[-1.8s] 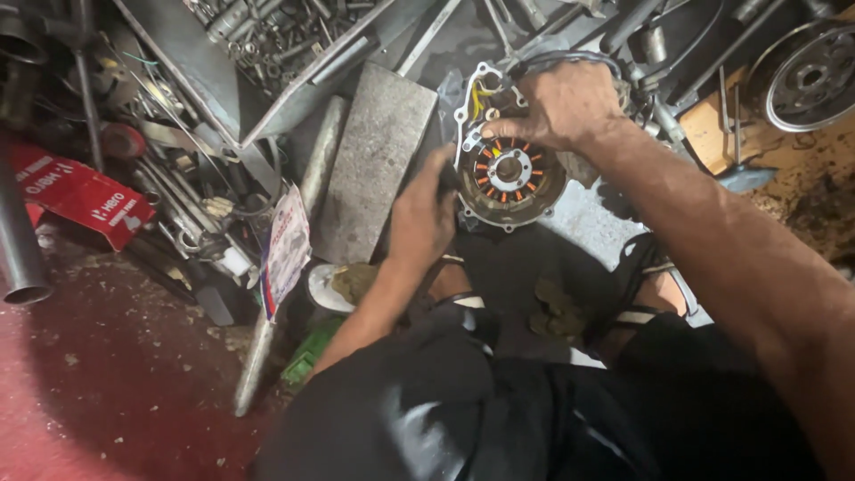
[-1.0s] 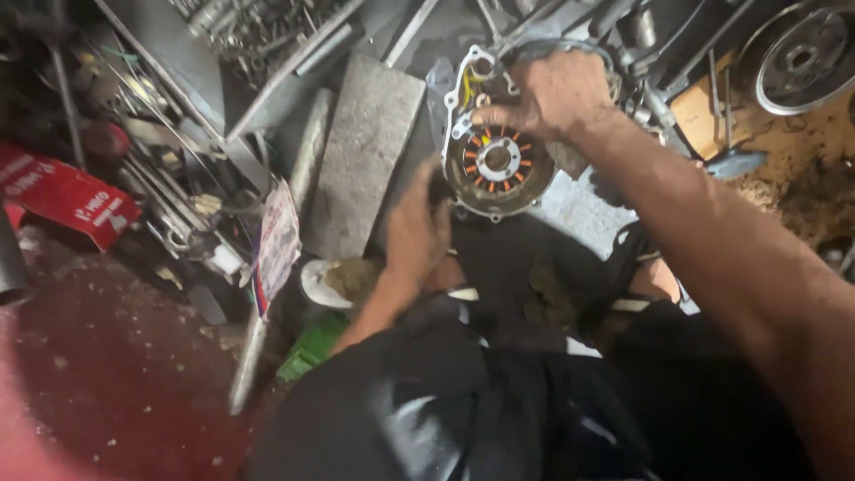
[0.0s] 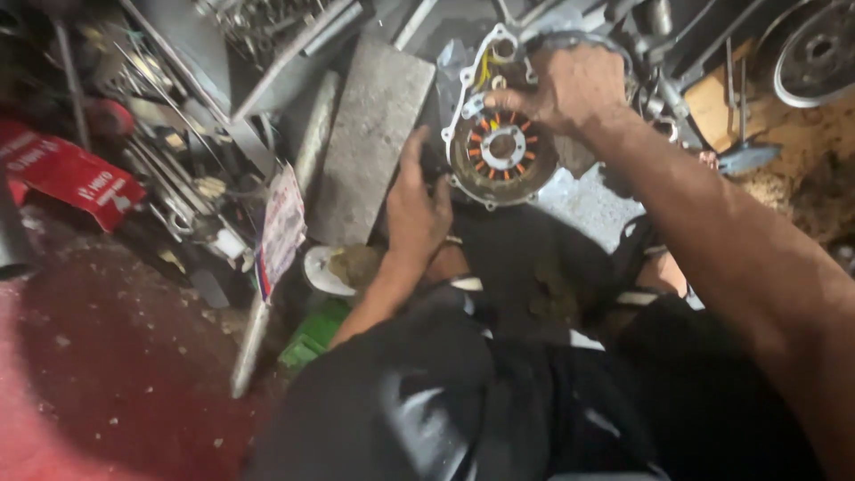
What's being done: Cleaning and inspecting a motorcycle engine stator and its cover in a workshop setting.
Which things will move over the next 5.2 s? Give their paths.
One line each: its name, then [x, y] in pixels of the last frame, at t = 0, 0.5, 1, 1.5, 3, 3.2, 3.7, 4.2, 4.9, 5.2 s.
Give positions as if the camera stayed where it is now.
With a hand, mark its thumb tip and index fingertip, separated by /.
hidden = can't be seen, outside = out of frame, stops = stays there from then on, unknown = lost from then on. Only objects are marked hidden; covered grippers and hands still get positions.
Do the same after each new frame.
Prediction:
engine cover with copper stator: [502, 139] [499, 141] [498, 137] [497, 134] [494, 127] [495, 121] [486, 120] stops
dark flat scraper blade: [432, 160] [422, 166] [435, 169] [442, 176] [400, 126] [400, 124] [415, 138] [407, 135] [417, 153] [419, 146]
dirty grey-white rag: [573, 154] [572, 161] [569, 161] [567, 158] [562, 193] [641, 211] [612, 160] [596, 165] [592, 168] [596, 172]
left hand: [447, 181]/[421, 132] [441, 177]/[413, 129] [446, 181]/[421, 134] [450, 184]/[423, 138] [421, 145]/[388, 87] [415, 147]/[385, 88] [425, 159]/[401, 107] stops
right hand: [490, 109]/[540, 81] [489, 104]/[542, 82] [490, 99]/[541, 79] [493, 95]/[546, 82] [529, 124]/[571, 148] [545, 175]/[560, 123] [532, 170]/[473, 57] [532, 178]/[478, 55] [523, 180]/[478, 49] [522, 179]/[478, 48]

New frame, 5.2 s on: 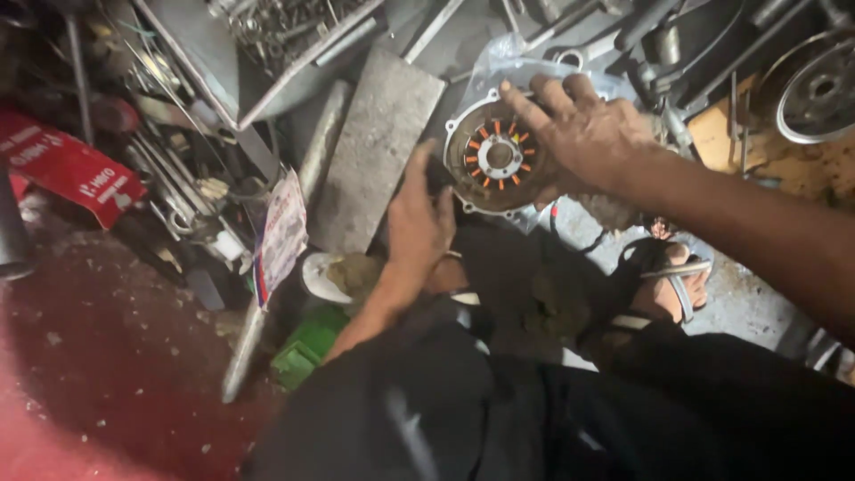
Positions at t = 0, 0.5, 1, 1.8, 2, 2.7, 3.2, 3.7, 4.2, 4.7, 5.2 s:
engine cover with copper stator: [502, 154] [503, 152] [493, 149] [499, 156] [498, 151] [507, 148] [496, 142] stops
dark flat scraper blade: [437, 172] [435, 170] [419, 158] [430, 173] [438, 181] [410, 137] [414, 138] [406, 139] [394, 150] [418, 131] [425, 139]
dirty grey-white rag: [612, 210] [609, 211] [598, 217] [595, 229] [590, 230] [644, 200] [571, 171] [558, 173] stops
left hand: [442, 185]/[421, 136] [444, 187]/[427, 136] [436, 178]/[411, 129] [443, 189]/[420, 143] [445, 191]/[426, 144] [426, 156]/[395, 100] [426, 156]/[401, 102] [422, 155]/[382, 108] [414, 155]/[372, 112] [424, 149]/[411, 95] [425, 157]/[422, 99]
right hand: [537, 211]/[502, 82] [540, 213]/[506, 83] [530, 210]/[513, 78] [523, 217]/[520, 80] [522, 212]/[527, 76] [587, 148]/[585, 101] [502, 115]/[507, 74] [499, 105]/[508, 75] [513, 96]/[511, 76] stops

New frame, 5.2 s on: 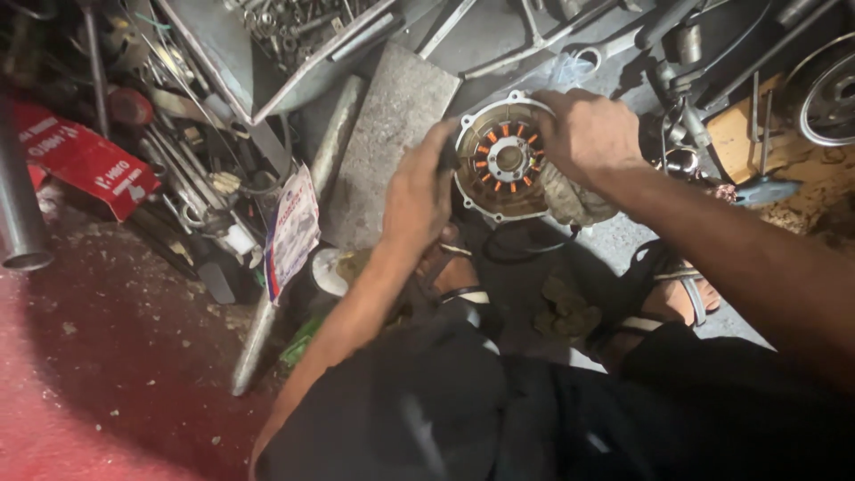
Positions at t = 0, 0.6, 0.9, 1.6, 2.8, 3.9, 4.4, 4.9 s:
engine cover with copper stator: [510, 158] [512, 157] [512, 158] [518, 152] [522, 142] [528, 139] [531, 132] [587, 163]
dark flat scraper blade: [448, 154] [444, 153] [446, 166] [444, 153] [461, 116] [465, 144] [444, 133] [447, 140]
dirty grey-white rag: [576, 198] [576, 197] [574, 201] [576, 199] [596, 184] [597, 191] [603, 184] outside
left hand: [446, 171]/[448, 115] [448, 170]/[438, 116] [451, 181]/[436, 128] [457, 181]/[436, 129] [465, 140]/[460, 79] [463, 161]/[459, 110] [456, 154]/[434, 96] [459, 159]/[435, 95]
right hand: [540, 115]/[535, 95] [540, 116]/[534, 94] [543, 117]/[537, 95] [547, 117]/[545, 98] [523, 144]/[537, 48] [528, 132]/[547, 59] [532, 126]/[557, 44] outside

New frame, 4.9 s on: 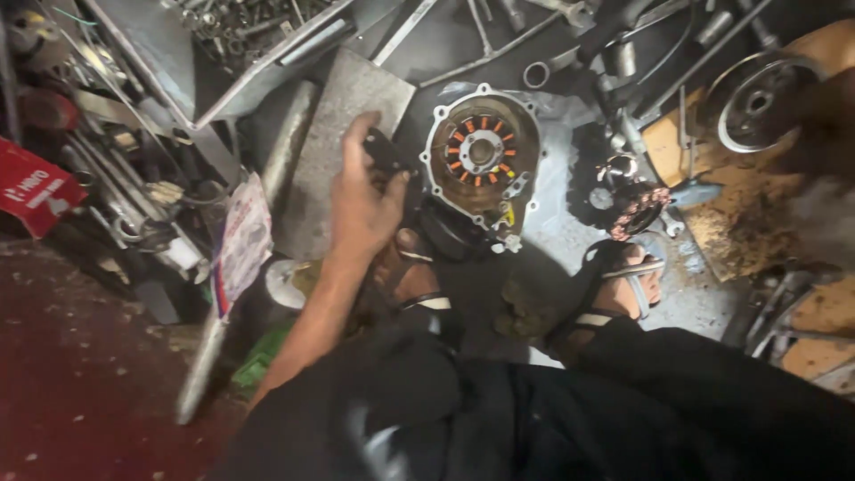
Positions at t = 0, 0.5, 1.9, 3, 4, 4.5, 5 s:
dark flat scraper blade: [387, 156] [626, 33] hidden hidden [366, 166] [379, 173] [322, 180]
dirty grey-white rag: [822, 207] [833, 201] outside hidden [538, 239] [532, 200] [530, 209]
left hand: [401, 173]/[370, 113] [553, 177]/[595, 30] unknown
right hand: [766, 174]/[754, 137] [766, 126]/[714, 91] outside outside [546, 251]/[533, 224] [510, 198]/[516, 171] [519, 200]/[508, 169]

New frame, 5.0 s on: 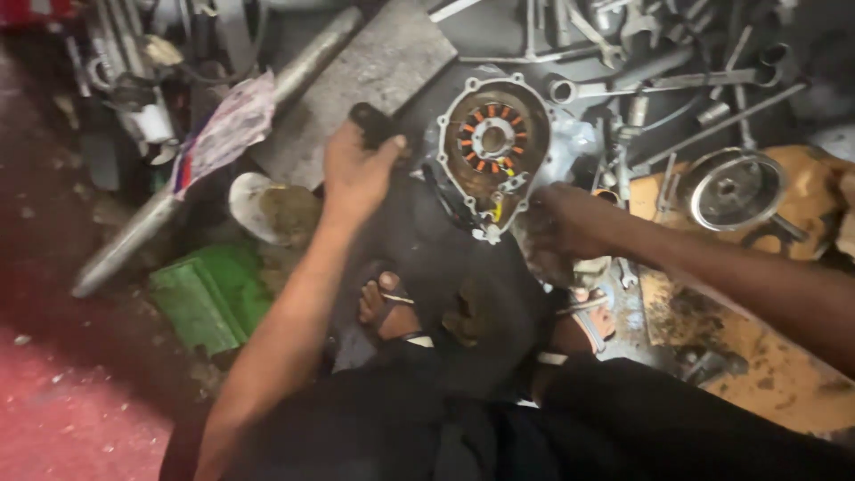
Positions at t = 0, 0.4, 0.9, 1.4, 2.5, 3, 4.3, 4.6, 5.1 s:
engine cover with copper stator: [493, 146] [493, 146] [474, 154] [471, 151] [475, 154] [478, 164] stops
dark flat scraper blade: [374, 126] [393, 131] [403, 137] [401, 121] [399, 113] [424, 135] [430, 125] [430, 126] [426, 139]
dirty grey-white rag: [548, 247] [522, 249] stops
left hand: [395, 141]/[386, 129] [408, 154]/[379, 90] [411, 159]/[389, 92] [410, 149]/[381, 79] [407, 142]/[375, 75] [420, 156]/[424, 86] [422, 152]/[437, 90] [419, 152]/[432, 88] [420, 168]/[429, 106]
right hand: [535, 236]/[535, 206] [543, 192]/[549, 148] [465, 184]/[455, 76] [455, 177]/[472, 68] [456, 182]/[479, 78] [462, 187]/[482, 80] stops

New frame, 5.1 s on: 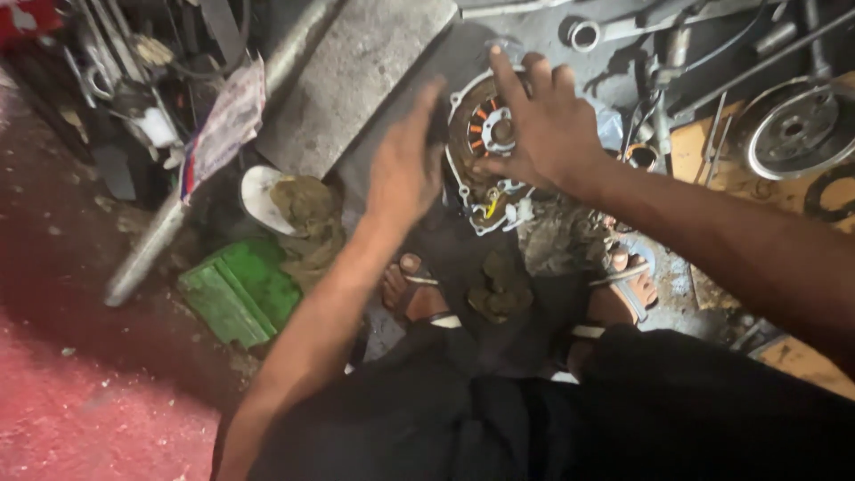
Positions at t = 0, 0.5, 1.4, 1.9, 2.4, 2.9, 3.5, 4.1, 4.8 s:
dark flat scraper blade: [438, 123] [443, 148] [455, 158] [427, 163] [411, 168] [428, 156] [437, 164] [447, 164] [446, 164]
left hand: [436, 154]/[437, 88] [440, 166]/[437, 101] [448, 182]/[456, 116] [428, 198]/[417, 138] [415, 200]/[397, 147] [442, 177]/[422, 124] [441, 181]/[435, 127] [447, 180]/[448, 129] [445, 183]/[445, 134]
right hand: [483, 168]/[498, 45] [481, 165]/[500, 41] [482, 163]/[503, 37] [485, 162]/[502, 38] [493, 120]/[510, 51] [489, 165]/[474, 65] [486, 162]/[476, 63] [488, 165]/[483, 64] [489, 166]/[485, 65]

